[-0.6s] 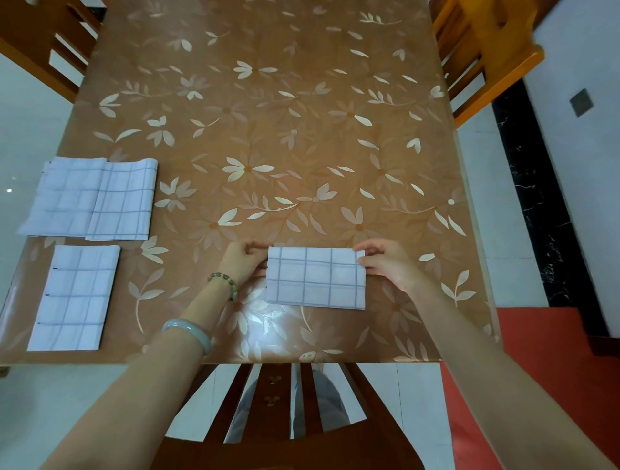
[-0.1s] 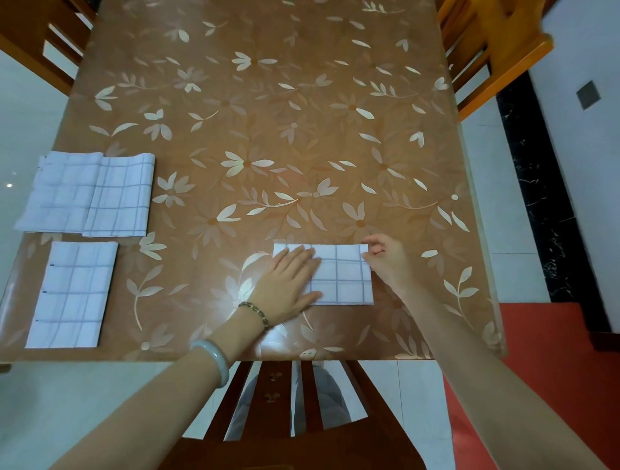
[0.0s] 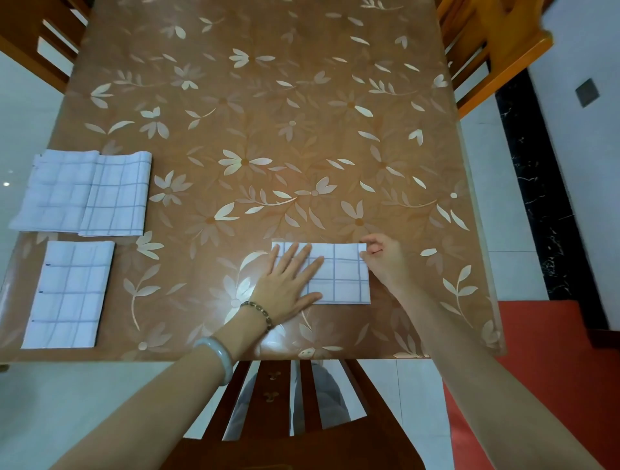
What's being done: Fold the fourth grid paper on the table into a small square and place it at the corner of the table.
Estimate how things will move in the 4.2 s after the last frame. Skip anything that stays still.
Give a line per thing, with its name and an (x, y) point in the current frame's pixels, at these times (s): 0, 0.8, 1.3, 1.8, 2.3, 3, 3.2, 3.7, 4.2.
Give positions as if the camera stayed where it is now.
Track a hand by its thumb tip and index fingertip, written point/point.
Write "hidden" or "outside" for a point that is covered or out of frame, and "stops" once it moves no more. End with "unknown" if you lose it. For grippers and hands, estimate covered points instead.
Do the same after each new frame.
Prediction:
left hand: (319, 291)/(314, 260) (322, 299)/(320, 259) (323, 299)/(318, 264) (317, 273)/(321, 248) (300, 266)/(282, 233) (285, 262)/(264, 227) (318, 262)/(307, 232) (285, 265)/(265, 229) (310, 281)/(299, 243)
right hand: (366, 254)/(360, 242) (364, 246)/(361, 237) (323, 267)/(319, 244) (329, 265)/(331, 242) (330, 263)/(332, 240) (330, 264)/(332, 241) (329, 265)/(333, 242) (331, 265)/(333, 242) (300, 261)/(305, 234)

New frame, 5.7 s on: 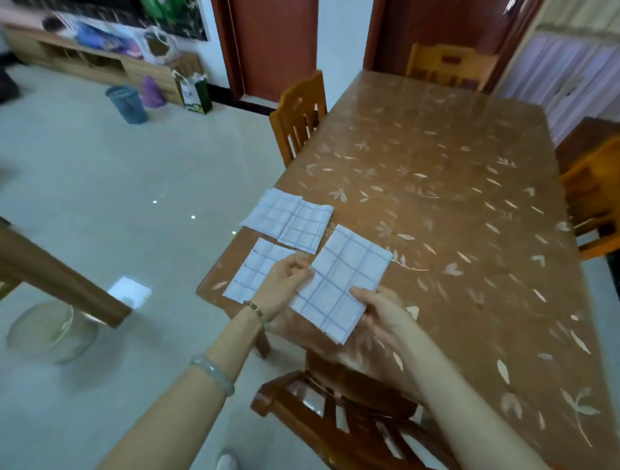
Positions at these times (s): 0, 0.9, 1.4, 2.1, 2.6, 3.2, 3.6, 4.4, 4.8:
folded white grid paper: (341, 283) (175, 244) (253, 201) (282, 264) (310, 294) stops
folded white grid paper: (258, 272) (258, 272) (258, 272) (258, 272) (258, 272) (263, 267) (261, 272) (241, 259) (241, 259)
left hand: (313, 273)/(306, 277) (155, 214)/(160, 212) (236, 180)/(238, 180) (282, 233)/(287, 233) (306, 258)/(307, 259) (256, 255)/(279, 263) (252, 260)/(284, 270) (257, 245)/(292, 257) (278, 271)/(308, 278)
right hand: (346, 292)/(345, 285) (184, 247)/(185, 243) (253, 222)/(263, 219) (265, 294)/(271, 288) (294, 323)/(303, 325) (251, 271)/(271, 288) (252, 273)/(274, 295) (254, 267)/(273, 288) (283, 300)/(300, 315)

